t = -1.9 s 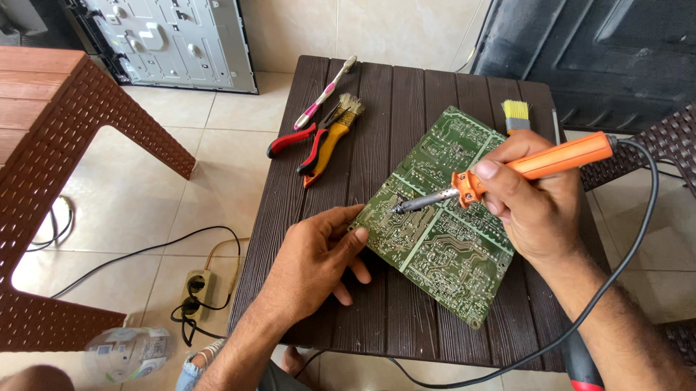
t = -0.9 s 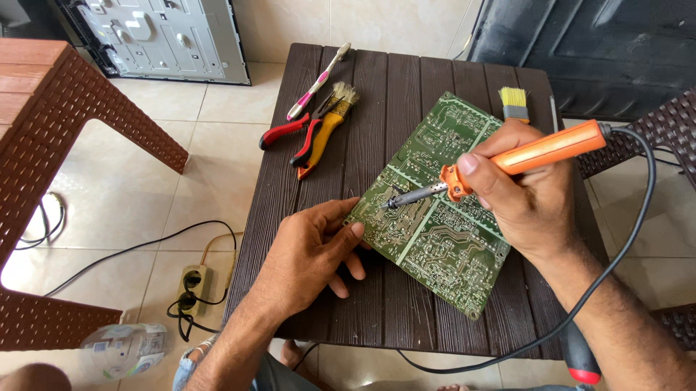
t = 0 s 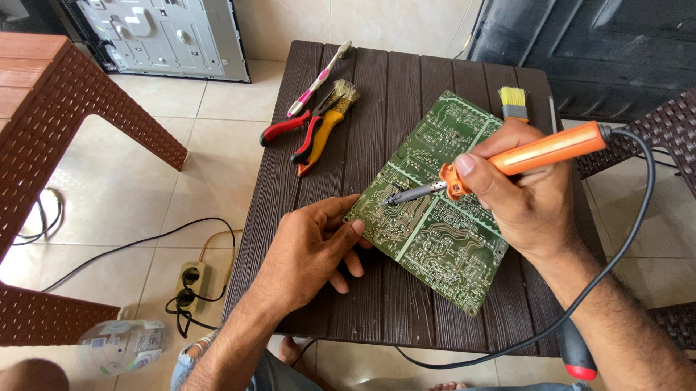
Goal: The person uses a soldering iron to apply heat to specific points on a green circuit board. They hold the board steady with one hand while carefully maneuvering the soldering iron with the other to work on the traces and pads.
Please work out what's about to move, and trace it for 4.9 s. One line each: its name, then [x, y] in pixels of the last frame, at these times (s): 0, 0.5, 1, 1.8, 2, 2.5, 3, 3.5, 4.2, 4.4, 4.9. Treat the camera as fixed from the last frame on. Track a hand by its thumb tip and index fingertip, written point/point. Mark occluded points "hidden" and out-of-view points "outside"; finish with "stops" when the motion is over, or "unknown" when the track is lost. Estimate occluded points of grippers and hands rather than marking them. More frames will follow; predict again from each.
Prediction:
orange soldering iron: [500, 165] [495, 182] [487, 202] [502, 155] [500, 154] [497, 152] [509, 147] [500, 149] [494, 151] [493, 153] [492, 159]
green circuit board: [439, 201] [441, 201] [441, 201] [441, 197] [441, 197] [442, 196] [451, 195] [461, 191] stops
left hand: [362, 225]/[374, 202] [362, 226]/[374, 203] [362, 225]/[372, 202] [365, 222]/[378, 201] [366, 224]/[379, 201] [364, 223]/[381, 203] [357, 206]/[371, 182] [356, 189]/[378, 171] [356, 187]/[380, 172] [357, 187]/[380, 171] [358, 186]/[384, 175]
right hand: [465, 157]/[473, 171] [458, 176]/[467, 180] [447, 199]/[457, 194] [481, 145]/[493, 161] [478, 144]/[488, 160] [476, 143]/[487, 160] [490, 138]/[500, 151] [481, 137]/[488, 153] [473, 139]/[480, 156] [467, 145]/[475, 158] [462, 153]/[471, 159]

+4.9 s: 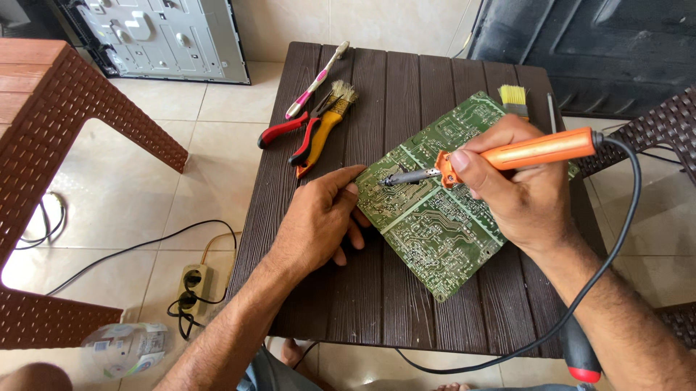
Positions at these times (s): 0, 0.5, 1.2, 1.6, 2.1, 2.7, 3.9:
orange soldering iron: [489, 160] [487, 171] [465, 206] [457, 216] [435, 239] [464, 209] [522, 130]
green circuit board: [457, 191] [458, 191] [459, 191] [459, 191] [459, 190] [460, 190] [436, 244]
left hand: [355, 188]/[381, 177] [355, 188]/[380, 175] [356, 188]/[379, 174] [356, 187]/[379, 174] [355, 187]/[378, 173] [355, 185]/[375, 173] [343, 144]/[336, 180]
right hand: [458, 154]/[468, 160] [452, 167]/[461, 168] [430, 199]/[442, 196] [422, 204]/[431, 210] [400, 229]/[419, 233] [430, 205]/[436, 195] [525, 110]/[522, 125]

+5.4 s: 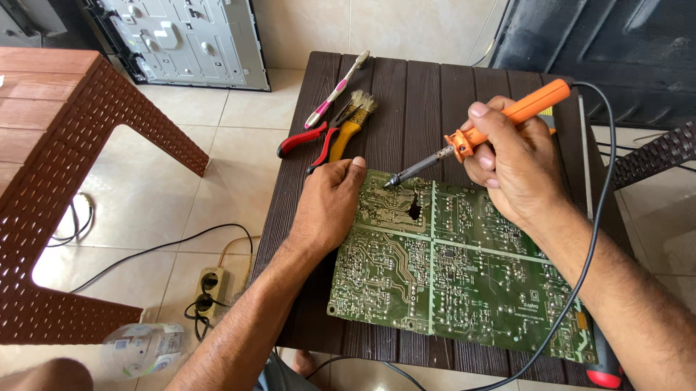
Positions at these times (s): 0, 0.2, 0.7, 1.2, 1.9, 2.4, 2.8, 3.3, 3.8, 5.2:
right hand: [476, 108]/[478, 135] [472, 111]/[484, 136] [466, 114]/[487, 137] [467, 114]/[490, 139] [467, 115]/[490, 137] [466, 116]/[491, 138] [468, 116]/[491, 139] [483, 117]/[501, 137] [477, 120]/[495, 138] [467, 121]/[497, 141]

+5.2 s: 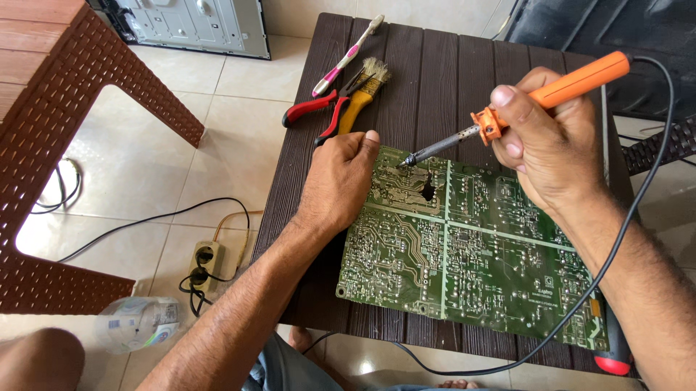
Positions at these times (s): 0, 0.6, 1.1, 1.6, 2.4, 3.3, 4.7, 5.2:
orange soldering iron: [514, 112] [519, 113] [518, 112] [518, 111] [526, 129] [534, 139] [528, 141] [526, 146]
right hand: [498, 92]/[528, 117] [499, 99]/[523, 115] [500, 97]/[523, 114] [501, 96]/[525, 115] [497, 122]/[515, 127] [513, 129]/[521, 137] [496, 132]/[514, 138] [494, 143]/[510, 138]

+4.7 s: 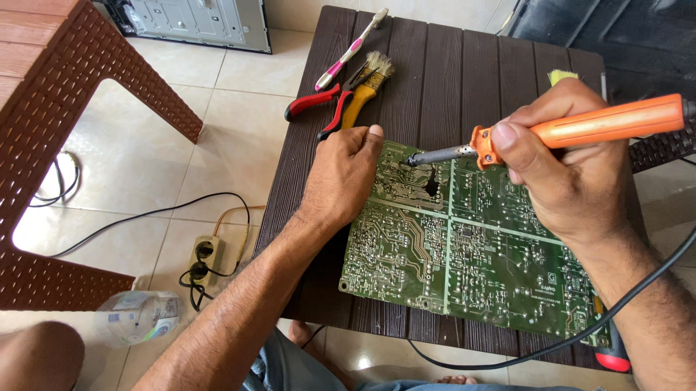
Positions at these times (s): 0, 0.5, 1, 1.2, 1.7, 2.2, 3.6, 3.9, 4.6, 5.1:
right hand: [502, 127]/[520, 132] [500, 137]/[516, 133] [497, 138]/[513, 137] [497, 141]/[514, 140] [502, 127]/[520, 128] [509, 123]/[521, 131] [511, 111]/[528, 122] [509, 114]/[528, 123] [505, 126]/[526, 128] [505, 128]/[526, 126]

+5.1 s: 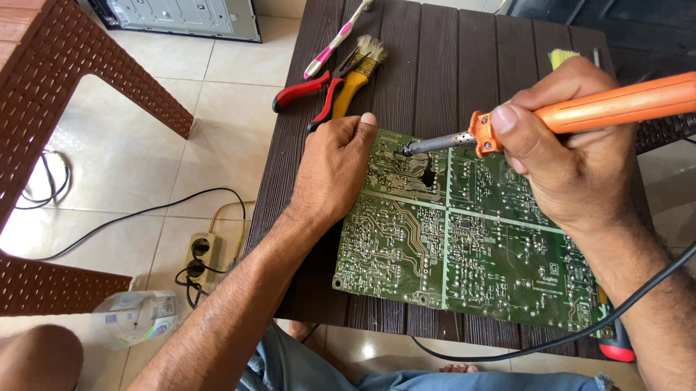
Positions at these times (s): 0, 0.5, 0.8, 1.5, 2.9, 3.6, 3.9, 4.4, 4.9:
orange soldering iron: [541, 121] [540, 122] [546, 105] [521, 96] [505, 93] [507, 91] [504, 93] [497, 92] [496, 93]
right hand: [503, 112]/[526, 110] [503, 112]/[526, 110] [518, 91]/[536, 103] [515, 69]/[532, 95] [494, 70]/[520, 95] [501, 63]/[526, 94] [499, 63]/[522, 95] [488, 69]/[520, 100] [489, 71]/[513, 102]

